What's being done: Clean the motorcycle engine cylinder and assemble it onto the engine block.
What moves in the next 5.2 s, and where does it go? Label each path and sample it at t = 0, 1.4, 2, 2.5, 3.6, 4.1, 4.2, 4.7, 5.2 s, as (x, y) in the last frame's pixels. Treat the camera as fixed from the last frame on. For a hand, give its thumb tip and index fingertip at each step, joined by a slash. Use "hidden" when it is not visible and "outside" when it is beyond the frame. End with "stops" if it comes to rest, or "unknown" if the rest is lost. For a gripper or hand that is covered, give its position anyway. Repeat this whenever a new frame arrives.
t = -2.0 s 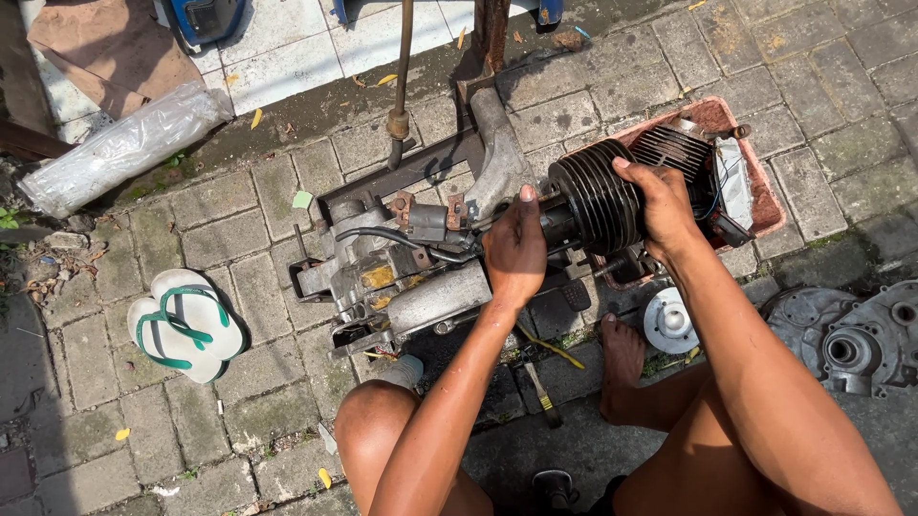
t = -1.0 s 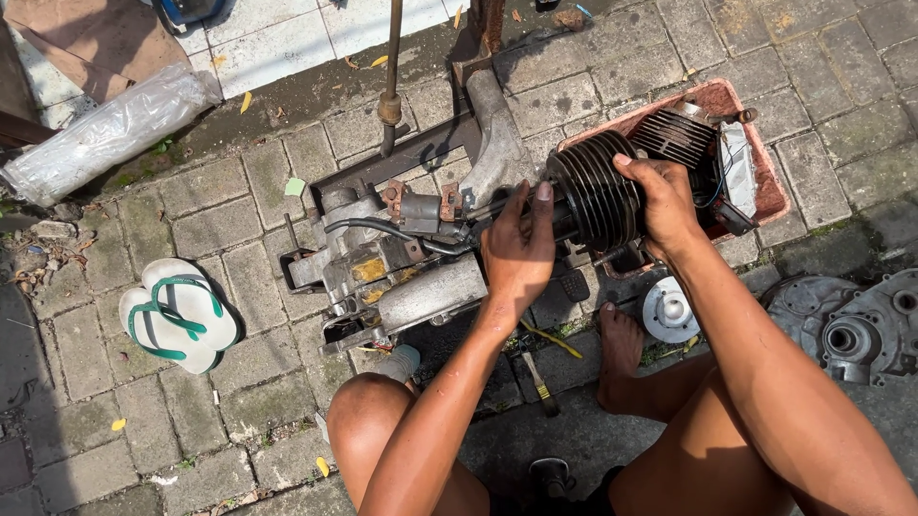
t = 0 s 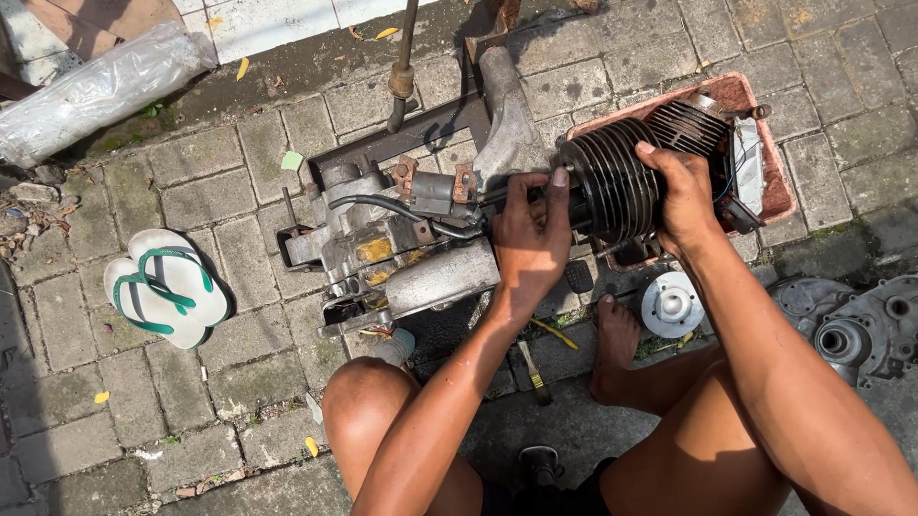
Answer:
grey metal engine block: (406, 241) (407, 239) (405, 241) (413, 245) (420, 246) (428, 247) (426, 249) (413, 258) (414, 280)
left hand: (557, 176)/(549, 179) (602, 224)/(564, 197) (544, 239)/(544, 220) (545, 229)/(548, 216) (545, 234)/(549, 218) (535, 225)/(555, 213) (540, 228)/(558, 221) (550, 214)/(548, 208) (553, 223)/(551, 216)
right hand: (653, 145)/(649, 166) (661, 148)/(664, 174) (658, 142)/(664, 174) (651, 144)/(663, 178) (646, 138)/(651, 162) (635, 147)/(651, 173) (633, 144)/(642, 153) (634, 138)/(636, 156) (640, 149)/(636, 175)

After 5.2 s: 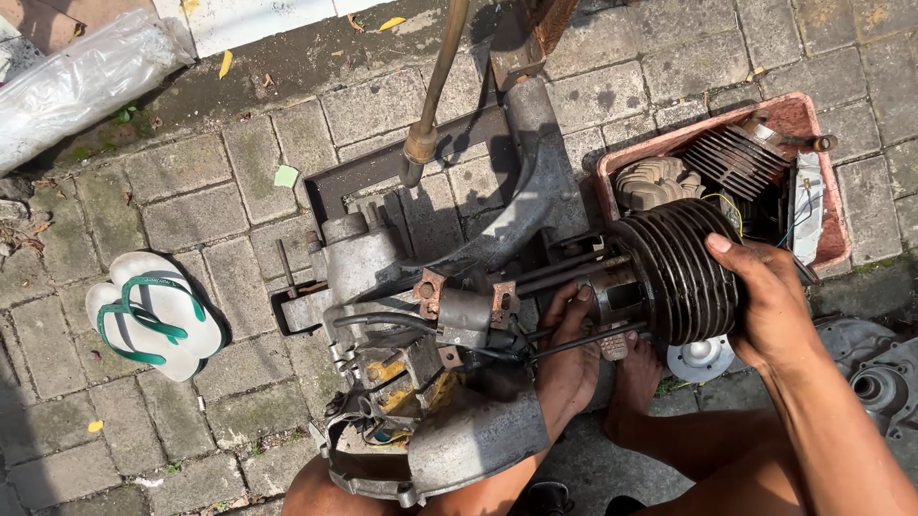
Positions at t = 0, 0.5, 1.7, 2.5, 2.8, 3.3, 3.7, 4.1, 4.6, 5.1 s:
black finned engine cylinder: (678, 274) (673, 280) (678, 259) (674, 273) (670, 265) (668, 267) (682, 278) (702, 286) (697, 285) (668, 264)
grey metal engine block: (427, 355) (423, 368) (421, 347) (420, 343) (412, 336) (405, 333) (424, 353) (471, 379) (466, 375) (452, 377)
left hand: (588, 295)/(584, 284) (589, 304)/(587, 291) (594, 290)/(583, 243) (676, 441)/(684, 419) (581, 342)/(579, 260) (576, 327)/(556, 263) (610, 361)/(605, 284) (505, 496)/(429, 351) (468, 483)/(435, 338) (469, 473)/(431, 340)
right hand: (707, 240)/(699, 267) (702, 249)/(689, 253) (683, 219)/(719, 219) (688, 222)/(691, 245) (671, 233)/(680, 244) (667, 240)/(677, 240) (684, 238)/(684, 259) (713, 251)/(711, 206) (705, 248)/(719, 218) (682, 229)/(700, 232)

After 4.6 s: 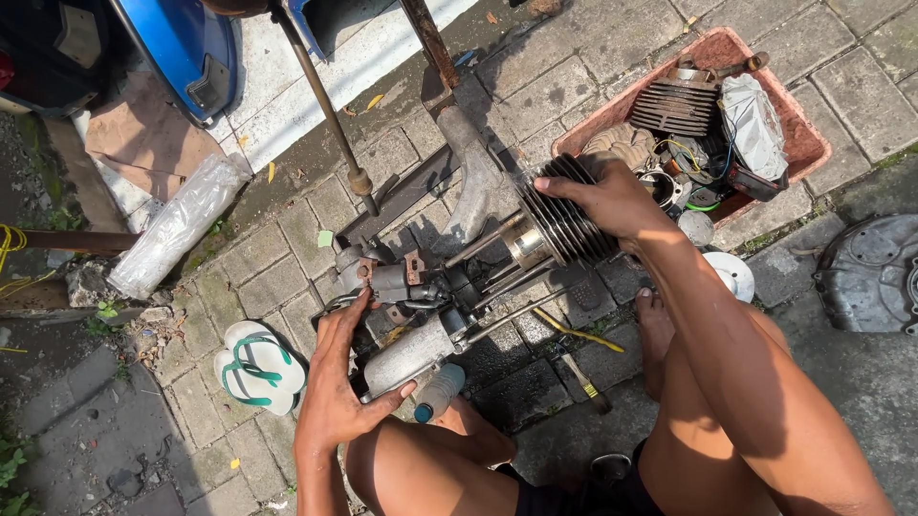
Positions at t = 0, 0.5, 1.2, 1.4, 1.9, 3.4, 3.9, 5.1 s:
black finned engine cylinder: (567, 214) (566, 207) (562, 208) (560, 219) (557, 209) (563, 211) (570, 206) (582, 196)
left hand: (407, 386)/(365, 292) (411, 381)/(365, 294) (413, 380)/(359, 304) (415, 384)/(362, 304) (410, 383)/(357, 306) (410, 384)/(357, 317) stops
right hand: (536, 182)/(584, 159) (547, 176)/(596, 176) (535, 173)/(604, 158) (539, 174)/(583, 180) (530, 179)/(599, 158) (534, 180)/(615, 153) (554, 172)/(614, 157) (562, 137)/(592, 155)

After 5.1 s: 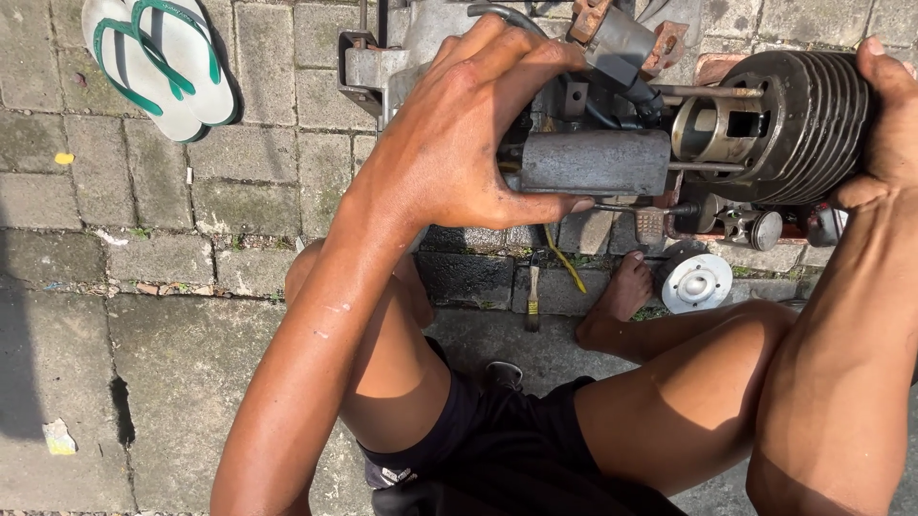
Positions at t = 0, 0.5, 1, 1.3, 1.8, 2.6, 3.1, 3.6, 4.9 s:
black finned engine cylinder: (789, 129) (779, 134) (778, 135) (780, 131) (835, 151) (831, 283) (733, 281) (677, 285) (519, 263)
left hand: (586, 207)/(582, 63) (573, 209)/(580, 60) (578, 206)/(582, 64) (582, 211)/(581, 68) (579, 211)/(580, 70) (705, 263)/(688, 234) (642, 241)/(655, 259) (612, 241)/(621, 269) (490, 241)/(485, 259)
right hand: (869, 41)/(850, 91) (849, 56)/(830, 85) (849, 51)/(818, 70) (855, 49)/(890, 107) (909, 83)/(911, 126) (881, 250)/outside (732, 300)/(750, 308) (740, 285)/(709, 311) (536, 244)/(544, 280)

